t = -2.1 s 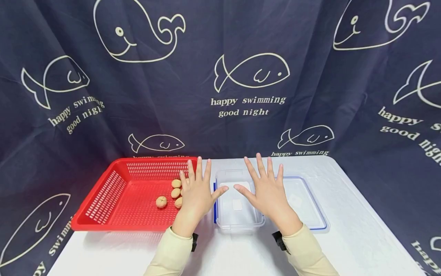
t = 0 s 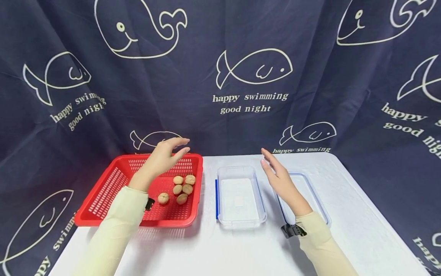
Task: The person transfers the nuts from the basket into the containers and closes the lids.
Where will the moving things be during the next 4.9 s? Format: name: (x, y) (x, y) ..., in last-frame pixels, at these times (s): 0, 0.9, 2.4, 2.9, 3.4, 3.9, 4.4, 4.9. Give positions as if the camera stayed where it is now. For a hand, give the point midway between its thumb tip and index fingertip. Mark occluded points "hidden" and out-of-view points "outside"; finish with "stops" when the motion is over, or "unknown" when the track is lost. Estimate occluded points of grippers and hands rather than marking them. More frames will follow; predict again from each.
light brown walnut: (178, 180) (178, 180) (178, 180) (178, 179) (174, 171) (177, 163) (181, 159) (189, 156)
left hand: (192, 147) (172, 150) (181, 179) (181, 180) (178, 172) (178, 165) (182, 160) (191, 157)
right hand: (267, 156) (267, 180) (263, 188) stops

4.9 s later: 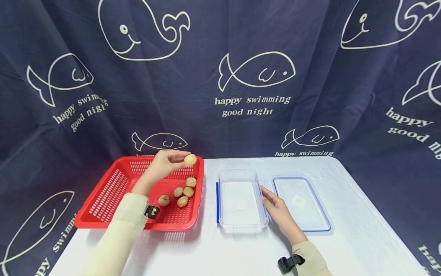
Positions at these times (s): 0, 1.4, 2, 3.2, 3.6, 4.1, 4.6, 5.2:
light brown walnut: (190, 159) (243, 177) (251, 192) (254, 207) stops
left hand: (192, 160) (247, 178) (255, 193) (258, 208) (257, 204) (262, 194) (251, 169) (202, 145)

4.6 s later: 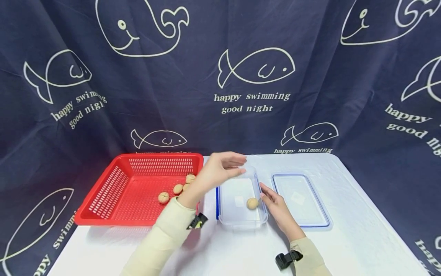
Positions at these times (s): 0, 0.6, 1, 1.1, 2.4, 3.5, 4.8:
light brown walnut with a split seam: (163, 198) (163, 198) (163, 198) (163, 198) (163, 198) (165, 198) (177, 166)
left hand: (250, 166) (201, 142) (183, 154) (180, 157) (167, 191) (169, 195) (178, 165)

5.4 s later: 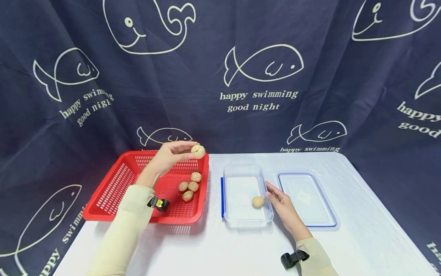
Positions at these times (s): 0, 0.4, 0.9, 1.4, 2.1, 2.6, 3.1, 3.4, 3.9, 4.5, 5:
light brown walnut with a split seam: (198, 151) (219, 152) (243, 167) (256, 190) (261, 210) stops
left hand: (198, 151) (219, 152) (243, 167) (259, 189) (266, 208) (265, 214) (262, 212) (263, 203) (256, 173) (211, 144) (197, 154)

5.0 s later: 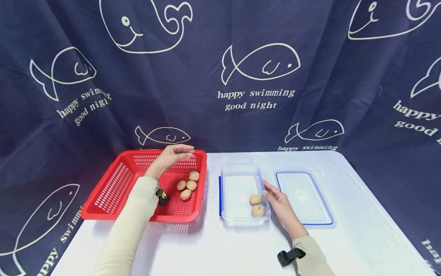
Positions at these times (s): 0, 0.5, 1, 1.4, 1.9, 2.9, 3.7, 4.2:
light brown walnut: (194, 176) (194, 176) (194, 176) (194, 176) (191, 172) (194, 152) (227, 158) (246, 171)
left hand: (195, 153) (193, 167) (196, 176) (197, 177) (195, 173) (196, 153) (230, 159) (249, 171)

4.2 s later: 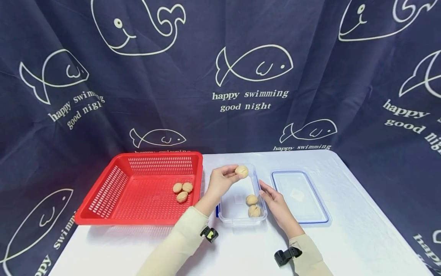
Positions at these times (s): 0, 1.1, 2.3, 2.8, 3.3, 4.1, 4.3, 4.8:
light brown walnut: (242, 172) (248, 188) stops
left hand: (245, 172) (251, 188) (250, 184) (256, 170) (233, 145) (191, 150) (186, 158) (182, 174)

